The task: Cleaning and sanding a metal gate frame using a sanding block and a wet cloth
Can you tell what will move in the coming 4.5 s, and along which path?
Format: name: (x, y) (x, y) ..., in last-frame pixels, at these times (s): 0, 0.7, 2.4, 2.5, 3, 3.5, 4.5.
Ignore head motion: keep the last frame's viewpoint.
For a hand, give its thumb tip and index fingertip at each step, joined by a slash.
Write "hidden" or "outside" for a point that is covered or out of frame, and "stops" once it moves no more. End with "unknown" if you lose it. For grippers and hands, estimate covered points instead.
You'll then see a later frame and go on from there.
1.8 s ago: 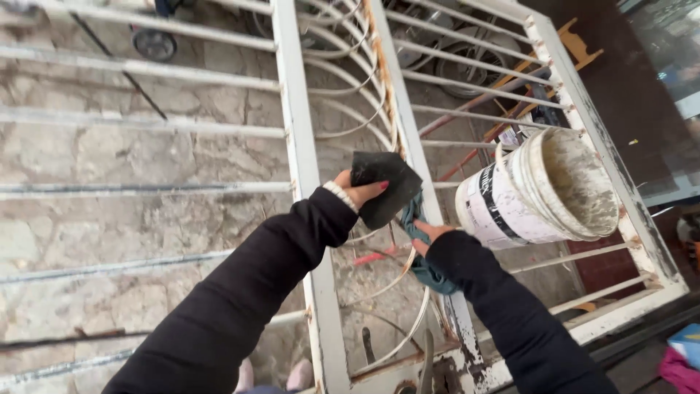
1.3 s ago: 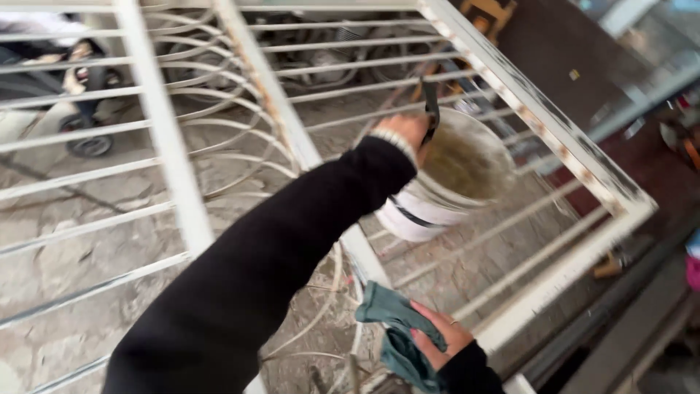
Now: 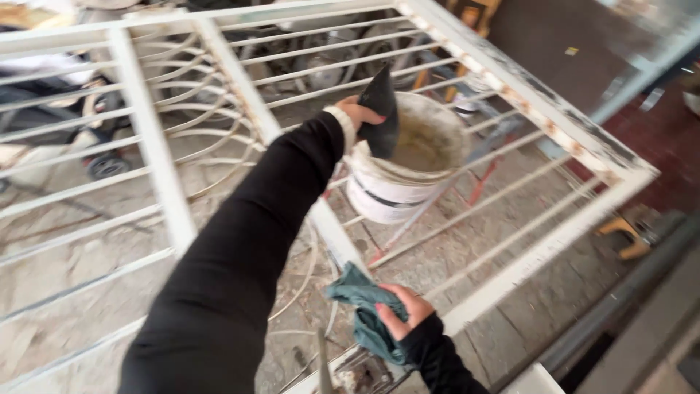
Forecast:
black sandpaper sheet: (381, 112) (325, 214) (291, 218) (297, 217) (314, 223) (312, 209) (331, 240)
teal cloth rag: (370, 309) (364, 306) (318, 325) (320, 319) (318, 311) (308, 307) (325, 315)
left hand: (383, 119)/(382, 108) (336, 237)/(328, 222) (283, 203)/(288, 202) (320, 232)/(299, 206) (332, 234)/(312, 219) (333, 219)/(309, 206) (355, 258)/(333, 236)
right hand: (379, 305)/(380, 287) (373, 303)/(375, 285) (322, 335)/(319, 314) (321, 332)/(324, 306) (317, 315)/(324, 294) (311, 316)/(319, 298) (317, 316)/(328, 296)

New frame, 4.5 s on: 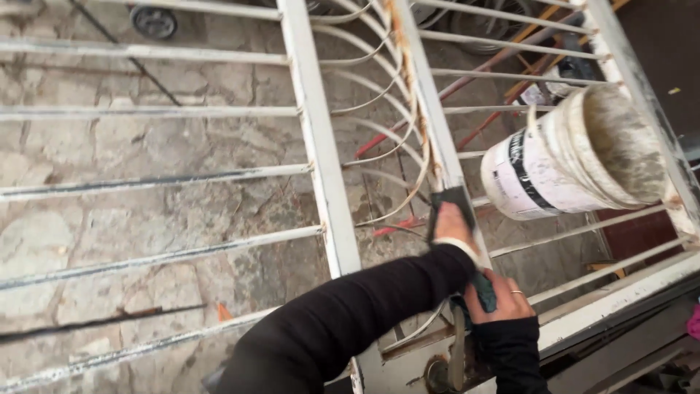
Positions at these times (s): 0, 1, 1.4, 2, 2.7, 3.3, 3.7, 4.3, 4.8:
black sandpaper sheet: (450, 206) (447, 177) (446, 179) (446, 185) (445, 173) (447, 183) (441, 174) (454, 192) (455, 184)
teal cloth rag: (479, 290) (473, 280) (472, 283) (473, 285) (472, 276) (471, 275) (469, 272) (471, 280) (465, 267)
left hand: (470, 234)/(453, 203) (461, 209)/(437, 183) (457, 208)/(435, 185) (453, 213)/(437, 186) (456, 202)/(437, 173) (457, 216)/(434, 190) (459, 207)/(431, 183) (463, 221)/(442, 190) (464, 220)/(446, 187)
right hand: (470, 288)/(485, 272) (472, 283)/(482, 267) (471, 283)/(481, 268) (472, 283)/(480, 267) (472, 282)/(479, 266) (471, 281)/(479, 266) (470, 279)/(477, 265) (468, 278)/(475, 262) (469, 272)/(475, 257)

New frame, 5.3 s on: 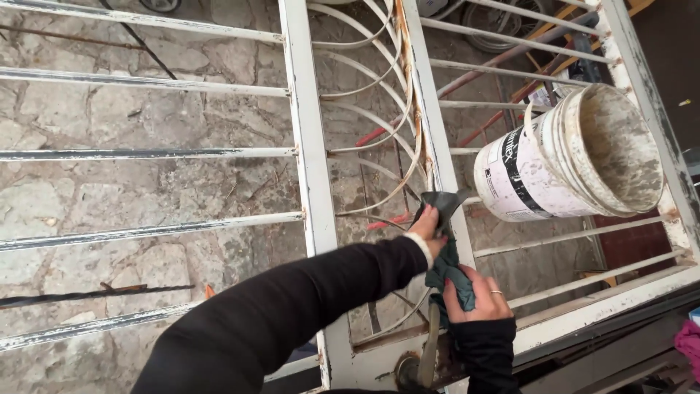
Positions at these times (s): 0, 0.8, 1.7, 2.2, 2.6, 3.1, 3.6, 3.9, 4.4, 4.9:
black sandpaper sheet: (441, 206) (420, 130) (433, 183) (444, 185) (433, 182) (441, 192) (429, 206) (427, 207) (436, 213) (419, 237)
left hand: (451, 236)/(438, 205) (435, 167)/(433, 162) (457, 216)/(435, 185) (452, 215)/(434, 184) (452, 214)/(433, 183) (447, 227)/(435, 194) (437, 239)/(431, 204) (433, 238)/(428, 204) (429, 250)/(426, 215) (417, 268)/(421, 232)

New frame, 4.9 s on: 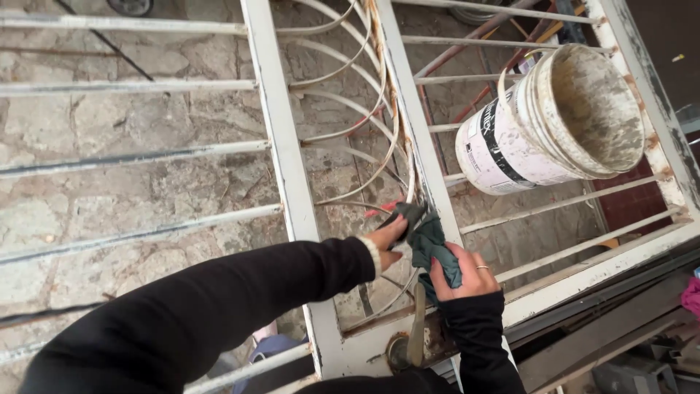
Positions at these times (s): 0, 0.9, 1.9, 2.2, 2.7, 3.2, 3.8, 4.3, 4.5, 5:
black sandpaper sheet: (407, 218) (411, 210) (414, 221) (410, 226) (406, 225) (416, 182) (414, 185) (410, 190) (405, 208) (415, 211)
left hand: (407, 249)/(409, 212) (408, 246)/(409, 206) (403, 255)/(406, 214) (393, 258)/(399, 219) (393, 250)/(398, 213) (416, 211)/(407, 178) (411, 215)/(404, 182) (405, 217)/(403, 186) (395, 233)/(396, 202) (397, 237)/(405, 200)

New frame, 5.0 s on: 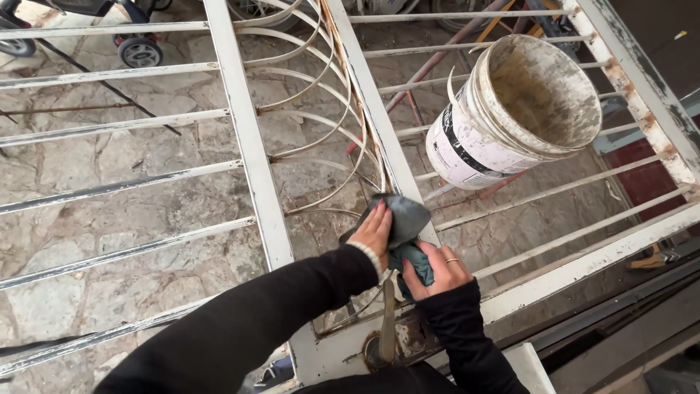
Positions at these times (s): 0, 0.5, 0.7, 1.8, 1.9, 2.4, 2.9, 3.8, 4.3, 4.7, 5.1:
black sandpaper sheet: (400, 218) (389, 227) (395, 220) (384, 140) (389, 162) (393, 163) (378, 162) (264, 191) (225, 204) (196, 220) (210, 214)
teal cloth rag: (410, 263) (409, 266) (412, 262) (403, 249) (407, 249) (406, 251) (399, 247) (359, 147) (375, 203) (414, 228) (381, 165)
left hand: (385, 245)/(389, 208) (375, 256)/(384, 218) (378, 246)/(385, 208) (395, 165)/(375, 140) (398, 184)/(383, 158) (398, 189)/(386, 161) (379, 166)/(381, 160) (284, 187)/(284, 197) (248, 204)/(250, 210) (212, 219)/(218, 224) (229, 229)/(232, 223)
right hand: (408, 259)/(418, 242) (406, 259)/(415, 242) (407, 258)/(418, 238) (404, 257)/(417, 237) (405, 255)/(416, 236) (407, 258)/(418, 238) (402, 255)/(413, 237) (360, 138)/(375, 145) (367, 209)/(378, 198) (385, 186)/(385, 172) (387, 170)/(376, 148)

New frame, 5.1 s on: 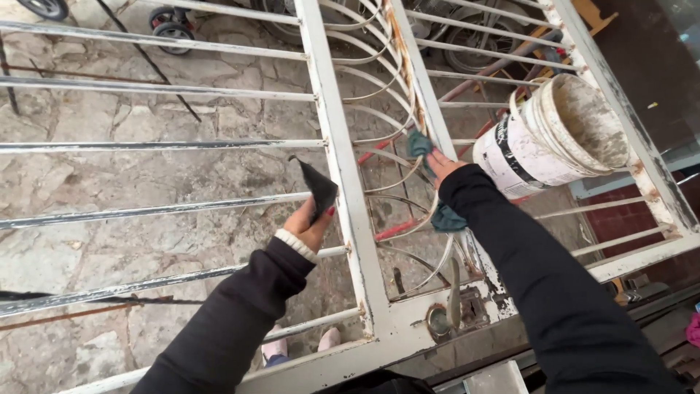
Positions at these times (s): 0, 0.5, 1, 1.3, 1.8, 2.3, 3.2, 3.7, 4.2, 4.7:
black sandpaper sheet: (317, 188) (322, 185) (333, 201) (362, 177) (410, 175) (407, 175) (425, 191) (431, 207) (430, 221) (426, 223)
teal cloth rag: (431, 175) (444, 200) (501, 261) (514, 306) (500, 298) (507, 298) (507, 304) (489, 296) (485, 292) (485, 290)
left hand: (336, 204)/(331, 200) (340, 202)/(338, 198) (343, 205)/(342, 204) (365, 185)/(359, 172) (418, 196)/(408, 186) (414, 193)/(408, 192) (423, 205)/(423, 202) (431, 210)/(430, 205) (439, 230)/(438, 221) (420, 224)/(416, 214)
right hand: (437, 180)/(428, 159) (447, 200)/(439, 180) (506, 237)/(492, 216) (531, 284)/(525, 261) (512, 287)/(507, 269) (517, 285)/(512, 269) (516, 288)/(514, 272) (500, 279)/(501, 269) (497, 269)/(502, 262) (494, 269)/(501, 264)

